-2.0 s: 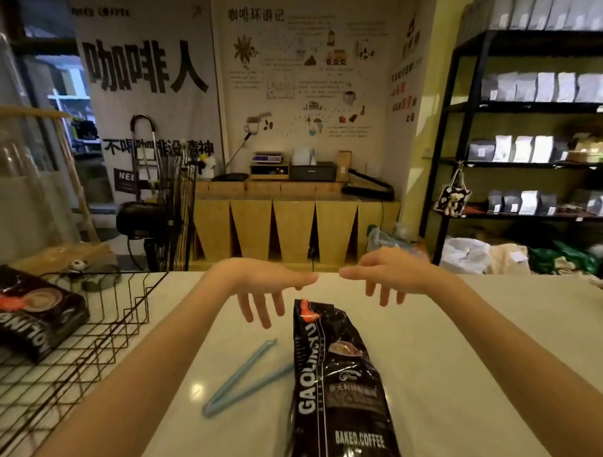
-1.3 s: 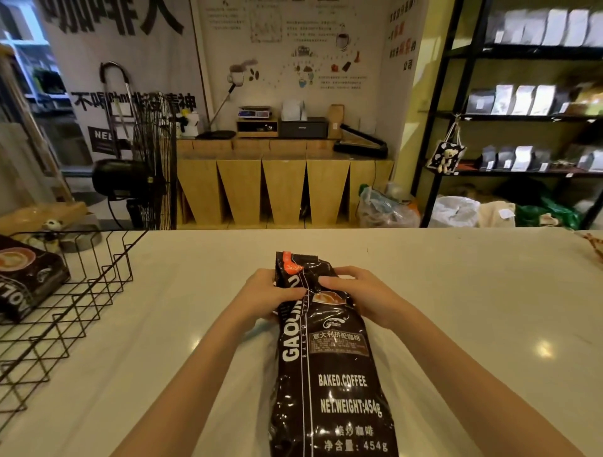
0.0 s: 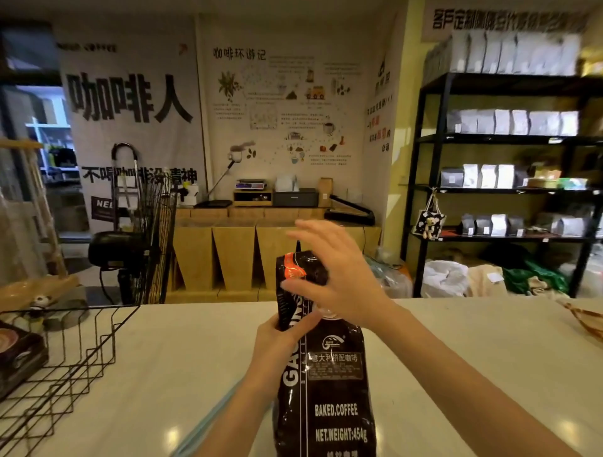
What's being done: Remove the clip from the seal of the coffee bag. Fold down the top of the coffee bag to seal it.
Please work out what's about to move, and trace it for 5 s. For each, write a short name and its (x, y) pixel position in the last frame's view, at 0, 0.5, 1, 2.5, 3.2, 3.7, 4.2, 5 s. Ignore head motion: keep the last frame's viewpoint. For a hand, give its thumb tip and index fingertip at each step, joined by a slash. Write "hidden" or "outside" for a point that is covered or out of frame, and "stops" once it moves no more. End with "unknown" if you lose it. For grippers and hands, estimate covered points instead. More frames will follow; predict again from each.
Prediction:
dark brown coffee bag: (325, 369) (335, 383) (342, 378) (330, 364) (331, 364) (335, 370) (332, 363) (329, 372)
left hand: (326, 317)/(318, 311) (330, 321)/(331, 328) (335, 312)/(336, 307) (303, 284)/(315, 294) (316, 282)/(317, 288) (319, 295)/(318, 301) (298, 281)/(314, 296) (307, 294)/(305, 276)
right hand: (282, 279)/(283, 229) (259, 262)/(282, 273) (288, 238)/(300, 252) (331, 248)/(343, 257) (329, 277)/(330, 284) (332, 305)/(330, 308) (337, 288)/(327, 293) (336, 292)/(331, 269)

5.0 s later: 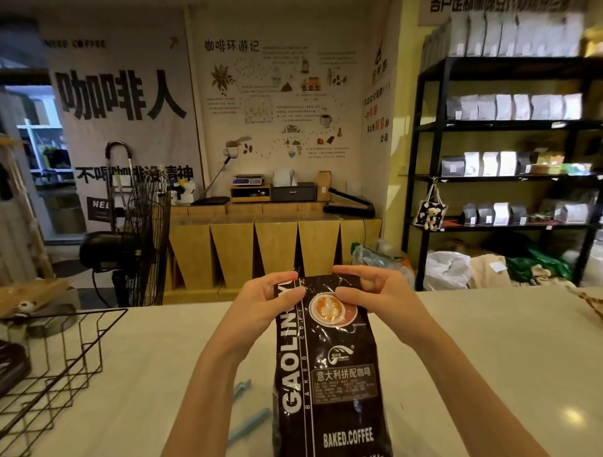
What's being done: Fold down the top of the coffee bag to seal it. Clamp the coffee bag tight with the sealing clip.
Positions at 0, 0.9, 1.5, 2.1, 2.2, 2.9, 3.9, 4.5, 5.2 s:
dark brown coffee bag: (331, 384) (336, 389) (334, 395) (331, 392) (330, 391) (329, 395) (329, 401) (332, 401) (334, 402)
light blue sealing clip: (241, 419) (241, 419) (241, 419) (241, 419) (241, 419) (241, 419) (208, 447) (242, 330) (336, 315)
left hand: (305, 293)/(302, 273) (306, 289)/(311, 293) (311, 293)/(312, 295) (297, 288)/(307, 296) (295, 289)/(305, 296) (292, 290)/(304, 291) (224, 446)/(211, 428) (244, 308)/(248, 315) (331, 306)/(305, 270)
right hand: (336, 291)/(330, 265) (341, 294)/(334, 290) (344, 295)/(339, 297) (336, 293)/(331, 292) (335, 292)/(330, 294) (336, 293)/(332, 296) (328, 297)/(330, 298) (333, 294)/(334, 297) (341, 295)/(339, 299)

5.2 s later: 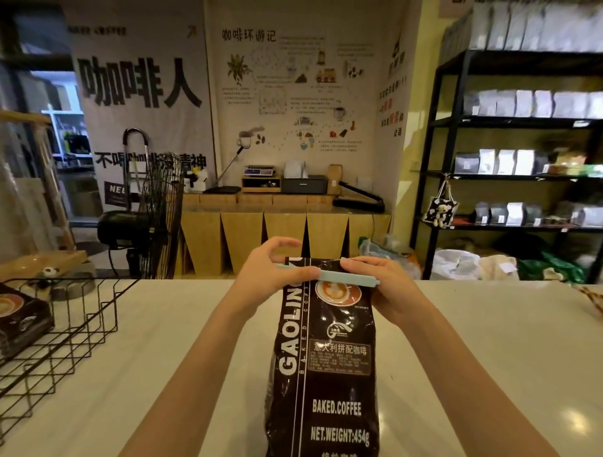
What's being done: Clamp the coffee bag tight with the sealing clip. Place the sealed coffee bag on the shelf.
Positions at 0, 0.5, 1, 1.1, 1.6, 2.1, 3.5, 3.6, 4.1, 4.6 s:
dark brown coffee bag: (325, 361) (328, 371) (332, 374) (332, 374) (330, 372) (303, 341) (307, 341) (308, 341) (295, 340) (119, 260)
light blue sealing clip: (328, 275) (338, 279) (341, 286) (340, 284) (334, 283) (298, 251) (308, 253) (308, 255) (283, 259) (49, 159)
left hand: (327, 274)/(306, 244) (333, 280)/(319, 281) (339, 283)/(322, 284) (338, 283)/(322, 285) (335, 279)/(319, 282) (300, 250)/(286, 250) (307, 260)/(293, 254) (308, 256)/(294, 251) (285, 360)/(278, 316) (106, 275)/(92, 242)
right hand: (337, 266)/(335, 270) (346, 273)/(340, 278) (342, 272)/(337, 274) (340, 270)/(336, 272) (340, 267)/(334, 271) (336, 257)/(333, 241) (319, 279)/(318, 267) (315, 302)/(307, 281) (302, 278)/(299, 273) (158, 243)/(155, 232)

